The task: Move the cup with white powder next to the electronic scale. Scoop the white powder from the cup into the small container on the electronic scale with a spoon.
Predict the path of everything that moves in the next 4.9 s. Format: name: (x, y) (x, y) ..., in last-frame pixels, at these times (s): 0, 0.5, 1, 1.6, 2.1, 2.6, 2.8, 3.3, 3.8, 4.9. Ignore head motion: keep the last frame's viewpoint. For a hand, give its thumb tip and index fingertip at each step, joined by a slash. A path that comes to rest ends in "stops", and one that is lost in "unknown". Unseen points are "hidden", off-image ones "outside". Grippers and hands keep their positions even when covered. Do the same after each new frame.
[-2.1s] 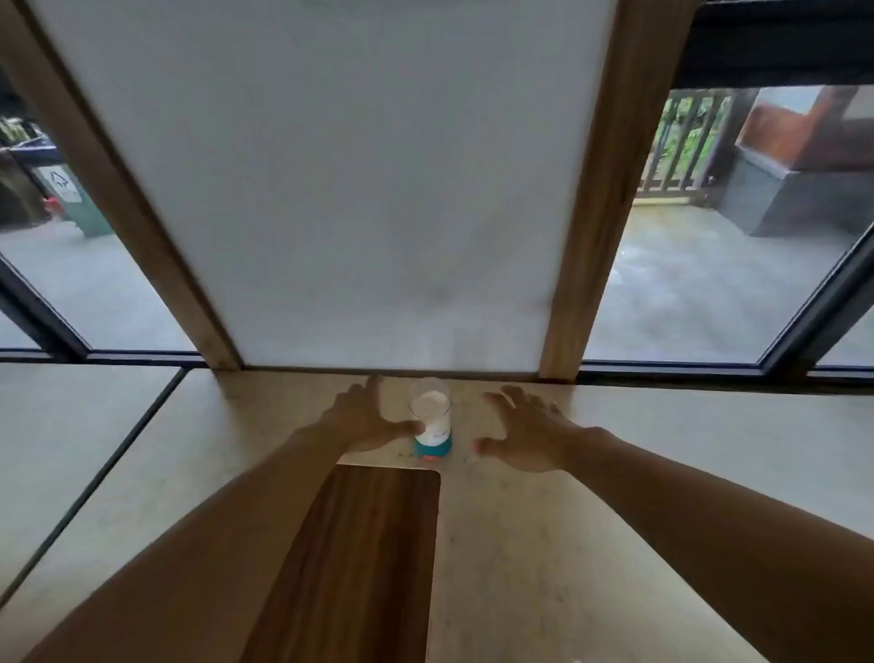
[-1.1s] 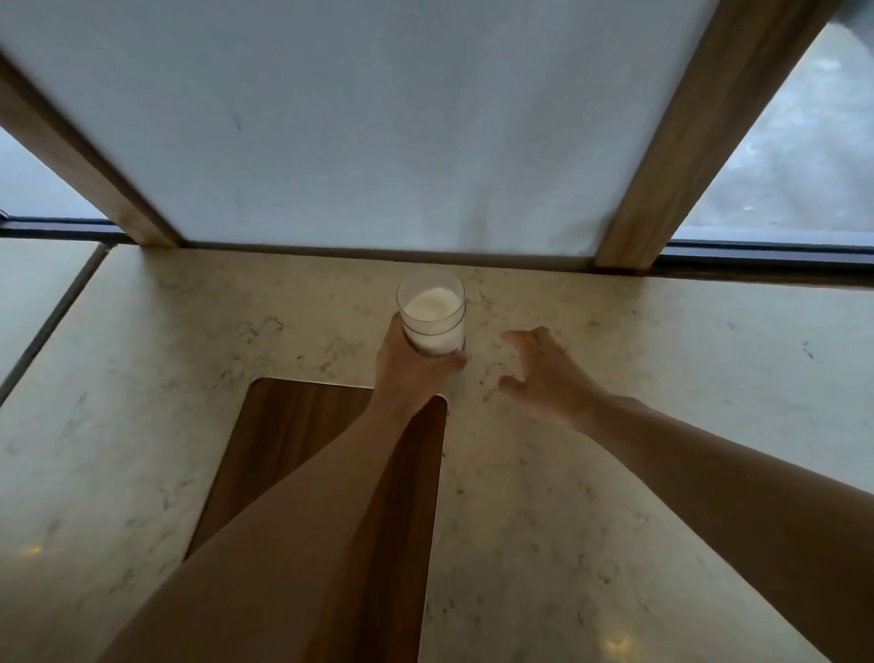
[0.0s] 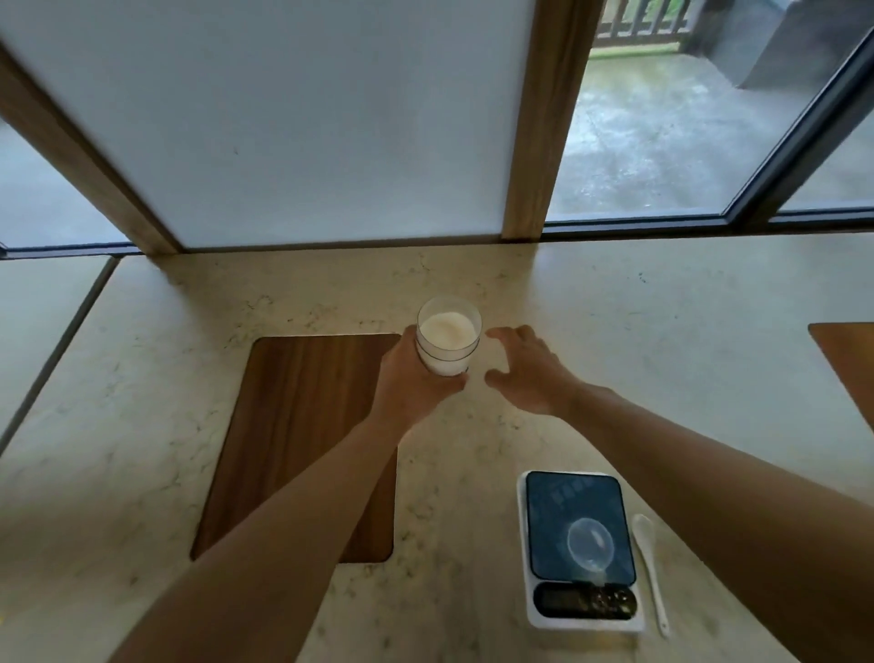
clear cup of white powder with teal base: (448, 338) (502, 429) (506, 503) (513, 552) (513, 560) (518, 556) (517, 554) (518, 547) (527, 556) (527, 548)
small white spoon: (651, 570) (651, 570) (651, 570) (651, 570) (648, 562) (675, 518) (647, 502) (568, 540) (561, 545) (564, 560)
left hand: (472, 376)/(434, 329) (521, 481)/(488, 410) (528, 561)/(488, 479) (536, 616)/(496, 528) (537, 621)/(495, 532) (538, 617)/(502, 533) (538, 617)/(501, 533) (538, 609)/(504, 530) (542, 608)/(510, 524) (543, 603)/(515, 524)
right hand: (486, 376)/(490, 332) (554, 471)/(558, 418) (646, 550)/(641, 516) (662, 610)/(682, 645) (662, 608)/(680, 635) (687, 558)/(699, 587) (682, 544)/(684, 563) (631, 573)/(630, 572) (614, 564)/(618, 573) (618, 568)/(622, 599)

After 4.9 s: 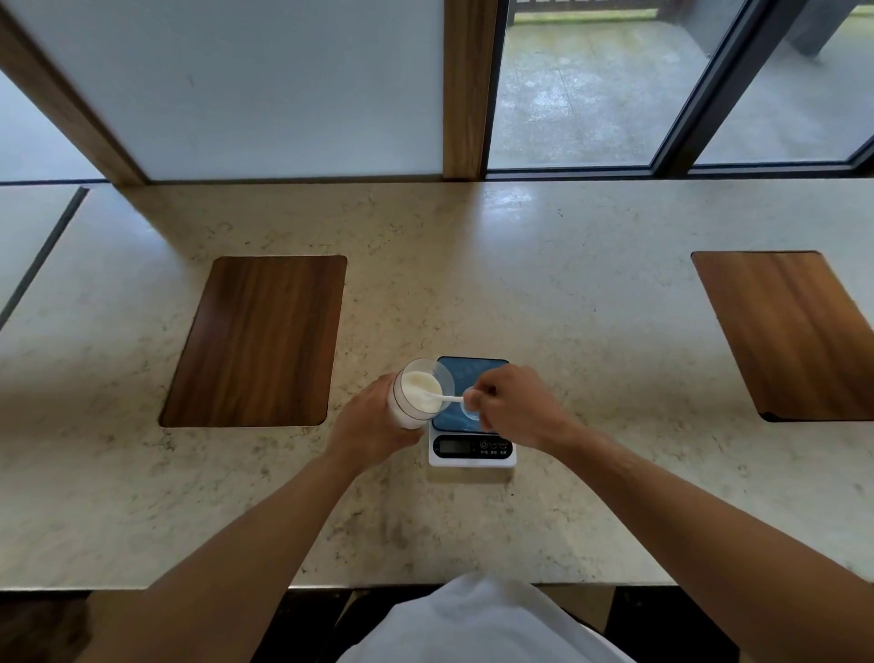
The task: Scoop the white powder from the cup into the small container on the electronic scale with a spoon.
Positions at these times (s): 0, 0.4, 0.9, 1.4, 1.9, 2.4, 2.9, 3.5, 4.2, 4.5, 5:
clear cup of white powder with teal base: (419, 394) (419, 393) (406, 400) (401, 407) (404, 407) (407, 408) (407, 409) (410, 408) (414, 414) (420, 413) (427, 415)
small white spoon: (444, 398) (450, 392) (477, 386) (501, 405) (502, 403) (502, 401) (503, 394) (452, 393) (441, 401) (442, 404) (449, 412)
left hand: (429, 432)/(412, 377) (428, 427)/(411, 379) (414, 437)/(397, 387) (407, 442)/(391, 394) (412, 443)/(395, 394) (411, 445)/(395, 398) (412, 445)/(395, 394) (417, 443)/(400, 395) (425, 445)/(407, 393) (430, 445)/(414, 393) (436, 446)/(420, 396)
right hand: (473, 390)/(474, 412) (484, 386)/(484, 408) (518, 386)/(521, 413) (532, 408)/(534, 429) (527, 405)/(531, 424) (526, 403)/(531, 419) (530, 400)/(540, 413) (491, 394)/(493, 398) (463, 402)/(472, 405) (462, 400)/(472, 410) (472, 403)/(476, 414)

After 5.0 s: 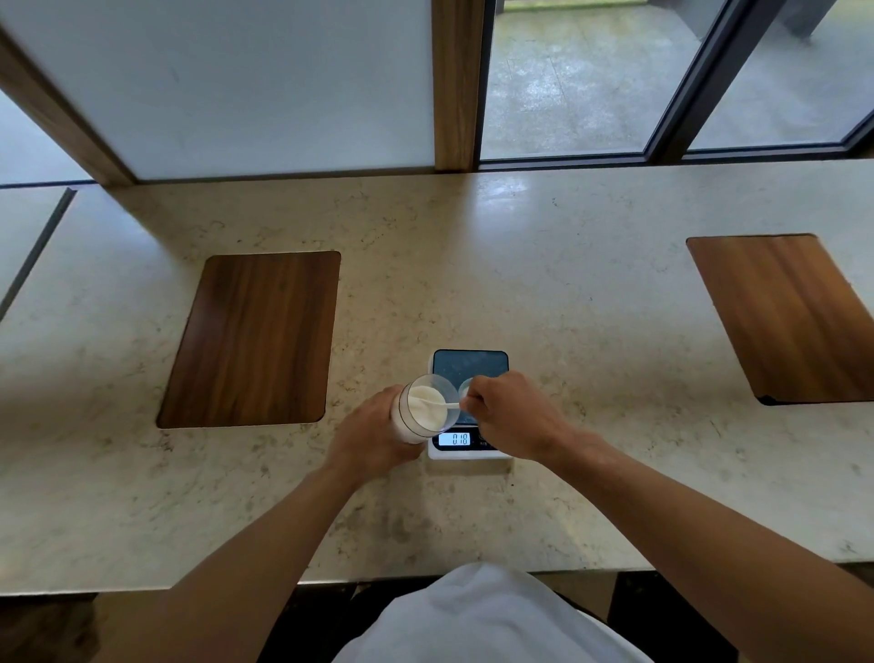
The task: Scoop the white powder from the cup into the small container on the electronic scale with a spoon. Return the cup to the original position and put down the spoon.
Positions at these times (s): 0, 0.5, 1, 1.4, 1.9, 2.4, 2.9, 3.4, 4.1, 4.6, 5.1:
clear cup of white powder with teal base: (425, 409) (422, 408) (419, 399) (415, 394) (399, 396) (398, 401) (399, 401) (402, 401) (404, 395) (404, 376) (392, 313)
small white spoon: (445, 405) (444, 407) (446, 397) (450, 388) (480, 373) (502, 399) (502, 400) (503, 394) (503, 383) (502, 369) (465, 315)
left hand: (435, 439)/(417, 390) (432, 440)/(415, 391) (432, 429)/(412, 385) (432, 425)/(410, 383) (413, 433)/(390, 389) (413, 438)/(390, 393) (414, 438)/(392, 389) (415, 439)/(393, 390) (420, 431)/(397, 387) (420, 412)/(393, 369) (413, 347)/(381, 311)
right hand: (469, 395)/(474, 406) (471, 394)/(471, 416) (477, 386)/(475, 404) (485, 378)/(486, 396) (516, 371)/(519, 393) (531, 397)/(534, 418) (528, 396)/(532, 413) (528, 391)/(530, 404) (530, 391)/(538, 401) (529, 379)/(527, 392) (488, 326)/(482, 336)

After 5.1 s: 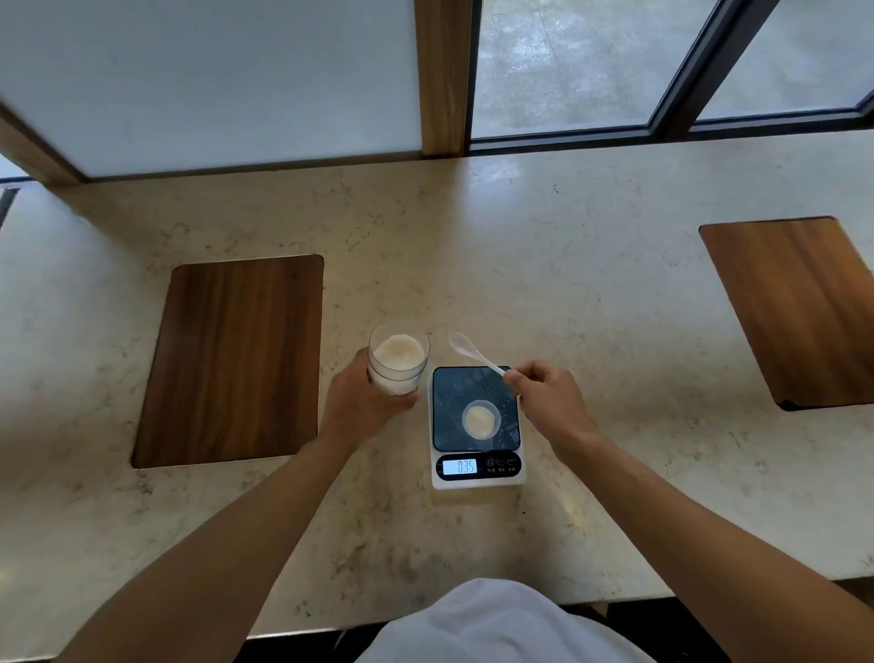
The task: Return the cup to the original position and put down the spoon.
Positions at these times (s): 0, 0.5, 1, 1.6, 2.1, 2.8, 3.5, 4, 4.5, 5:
clear cup of white powder with teal base: (397, 360) (394, 311) (355, 230) (316, 205) (314, 205) (317, 214) stops
small white spoon: (483, 358) (464, 320) (420, 255) (379, 240) (380, 236) (420, 278) (551, 415) (577, 472) (578, 484) (578, 486)
left hand: (424, 397)/(383, 352) (422, 339)/(381, 303) (384, 253)/(345, 228) (348, 224)/(308, 204) (346, 226)/(305, 202) (374, 296)/(319, 269) (458, 455)/(414, 388) (466, 504)/(423, 432) (467, 512)/(423, 438) (468, 517)/(424, 448)
right hand: (511, 373)/(505, 385) (488, 337)/(484, 346) (441, 281)/(438, 288) (402, 267)/(399, 274) (404, 267)/(401, 273) (441, 304)/(439, 311) (557, 436)/(552, 444) (573, 497)/(569, 506) (570, 507)/(571, 520) (569, 508)/(575, 522)

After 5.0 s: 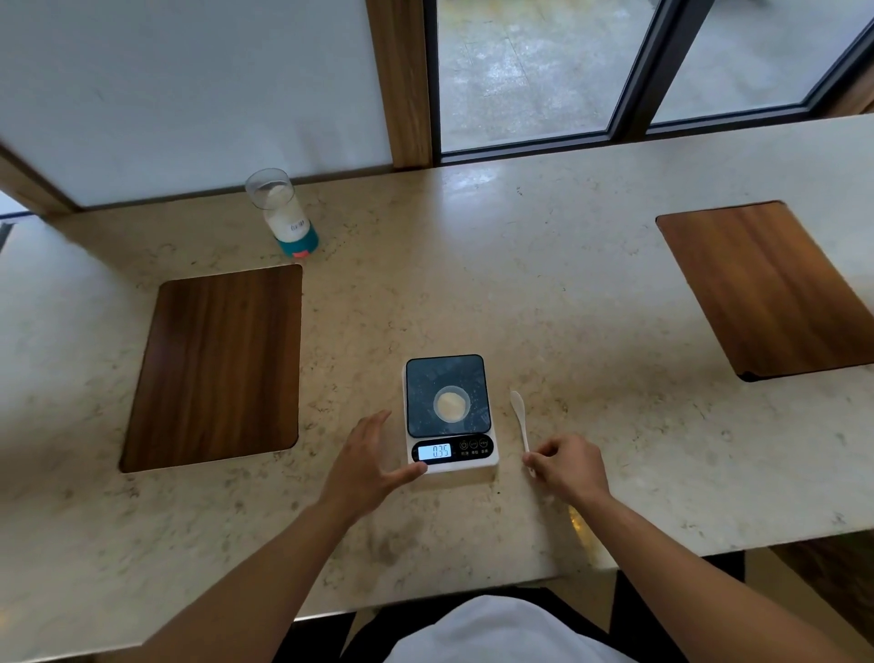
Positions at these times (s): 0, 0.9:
small white spoon: (523, 427) (532, 444)
left hand: (426, 463)/(388, 411) (420, 401)/(373, 357)
right hand: (523, 455)/(528, 465) (490, 360)/(503, 353)

